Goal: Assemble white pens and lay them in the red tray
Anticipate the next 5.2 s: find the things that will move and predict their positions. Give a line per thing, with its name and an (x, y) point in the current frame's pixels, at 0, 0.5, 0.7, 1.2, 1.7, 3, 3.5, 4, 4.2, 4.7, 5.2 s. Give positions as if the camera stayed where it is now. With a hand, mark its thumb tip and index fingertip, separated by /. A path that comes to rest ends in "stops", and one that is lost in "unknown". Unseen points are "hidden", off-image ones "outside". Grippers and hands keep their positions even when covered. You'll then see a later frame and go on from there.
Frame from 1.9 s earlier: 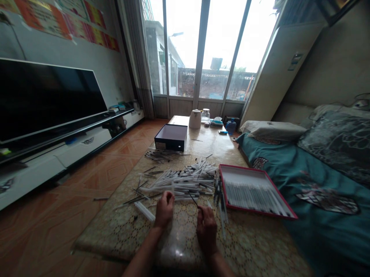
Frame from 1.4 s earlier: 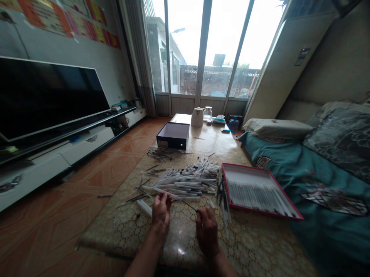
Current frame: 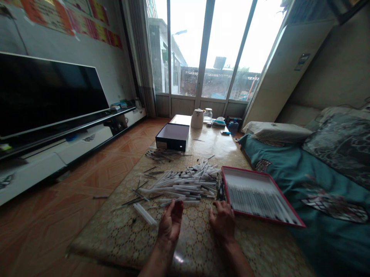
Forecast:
white pen barrel: (175, 195) (177, 203) (178, 202) (178, 202) (178, 202) (179, 203) stops
left hand: (176, 203)/(174, 202) (179, 205)/(178, 202) (178, 205)/(177, 202) (178, 204)/(176, 201) (179, 204)/(176, 201) (181, 205)/(180, 202) stops
right hand: (213, 208)/(213, 205) (212, 203)/(209, 200) (219, 193)/(214, 191) (217, 176)/(215, 178) (215, 175)/(213, 177) (196, 210)/(196, 206) (197, 210)/(197, 206) (198, 208)/(197, 216) (199, 208)/(195, 211) (198, 209)/(194, 209) (199, 209)/(195, 212)

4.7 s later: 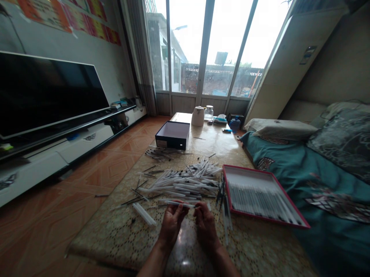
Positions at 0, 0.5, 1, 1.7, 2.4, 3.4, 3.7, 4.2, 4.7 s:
white pen barrel: (181, 204) (181, 204) (182, 204) (182, 205) (182, 204) (182, 204) (181, 204) (182, 205) (189, 203)
right hand: (198, 209)/(195, 209) (199, 209)/(195, 212) (198, 209)/(195, 216) (199, 209)/(195, 216) (199, 209)/(195, 215) (199, 209)/(195, 216) (198, 209)/(196, 217) (202, 208)/(196, 203) (201, 207)/(196, 209)

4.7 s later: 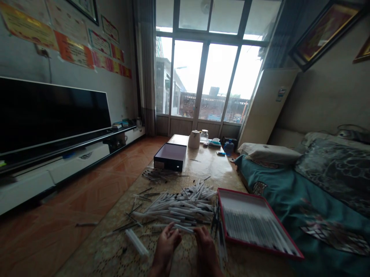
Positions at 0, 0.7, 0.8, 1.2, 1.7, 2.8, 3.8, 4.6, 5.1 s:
white pen barrel: (184, 229) (186, 229) (186, 228) (188, 226) (186, 226) (182, 233) (180, 238) (187, 243) (229, 214)
translucent pen cap: hidden hidden hidden (177, 188) (168, 218) (165, 227) hidden hidden hidden
left hand: (180, 228)/(176, 223) (184, 192)/(185, 191) (184, 192)/(185, 190) (178, 190)/(180, 185) (170, 218)/(169, 214) (165, 227)/(162, 224) (174, 239)/(175, 243) (177, 240)/(178, 249) (176, 231)/(176, 226)
right hand: (196, 232)/(191, 235) (199, 236)/(194, 234) (199, 236)/(194, 235) (199, 236)/(195, 232) (198, 237)/(192, 231) (195, 243)/(190, 243) (191, 242)/(191, 247) (193, 244)/(197, 259) (229, 215)/(227, 218)

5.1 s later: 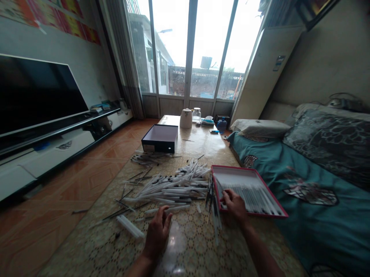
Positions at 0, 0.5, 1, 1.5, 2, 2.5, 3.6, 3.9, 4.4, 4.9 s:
white pen barrel: hidden hidden hidden hidden hidden (177, 206) (169, 211) stops
thin pen refill: hidden hidden hidden hidden hidden hidden (210, 191) (210, 202) (180, 213) (184, 211)
left hand: (170, 213)/(169, 208) (169, 213)/(170, 207) (169, 213)/(170, 209) (169, 213)/(171, 210) (169, 213)/(170, 210) (183, 214)/(181, 208) (174, 211)/(173, 210) (173, 211)/(171, 212) stops
right hand: (223, 191)/(220, 193) (224, 188)/(224, 192) (214, 180)/(212, 181) (209, 189)/(208, 190) (205, 191)/(203, 191) (190, 210)/(188, 214) (209, 190)/(209, 191) (194, 206)/(195, 207) (184, 213)/(184, 211) (191, 211)/(187, 211)

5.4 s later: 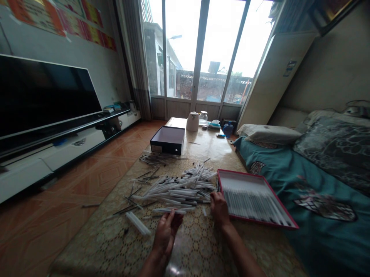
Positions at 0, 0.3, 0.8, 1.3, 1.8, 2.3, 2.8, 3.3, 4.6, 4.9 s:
small pen tip: hidden hidden hidden (201, 188) (195, 215) (188, 214) hidden hidden hidden hidden
right hand: (214, 197)/(209, 198) (208, 189)/(206, 190) (207, 190)/(206, 190) (203, 191)/(201, 190) (194, 216)/(196, 216) (190, 216)/(190, 216) (188, 212)/(189, 218) (188, 211)/(188, 217) (190, 211)/(189, 222) (189, 211)/(188, 223)

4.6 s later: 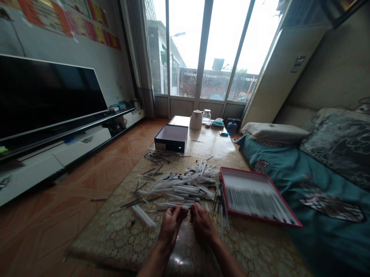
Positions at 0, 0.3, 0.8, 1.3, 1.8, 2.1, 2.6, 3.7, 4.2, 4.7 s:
white pen barrel: (178, 205) (178, 206) (178, 206) (178, 207) (178, 207) (185, 207) (183, 207) (184, 211) (185, 211) (187, 207)
left hand: (181, 206)/(180, 206) (182, 206)/(181, 206) (181, 206)/(180, 206) (182, 206)/(181, 206) (186, 209)/(186, 206) (188, 210)/(186, 204) (180, 206)/(180, 209) (185, 177)/(189, 177) (180, 179)/(183, 180) (171, 206)/(169, 203)
right hand: (193, 205)/(192, 216) (192, 206)/(191, 218) (192, 208)/(191, 213) (192, 208)/(191, 217) (193, 213)/(189, 204) (199, 214)/(193, 211) (199, 216)/(193, 213) (198, 218)/(191, 215) (197, 216)/(192, 217) (199, 218)/(191, 212)

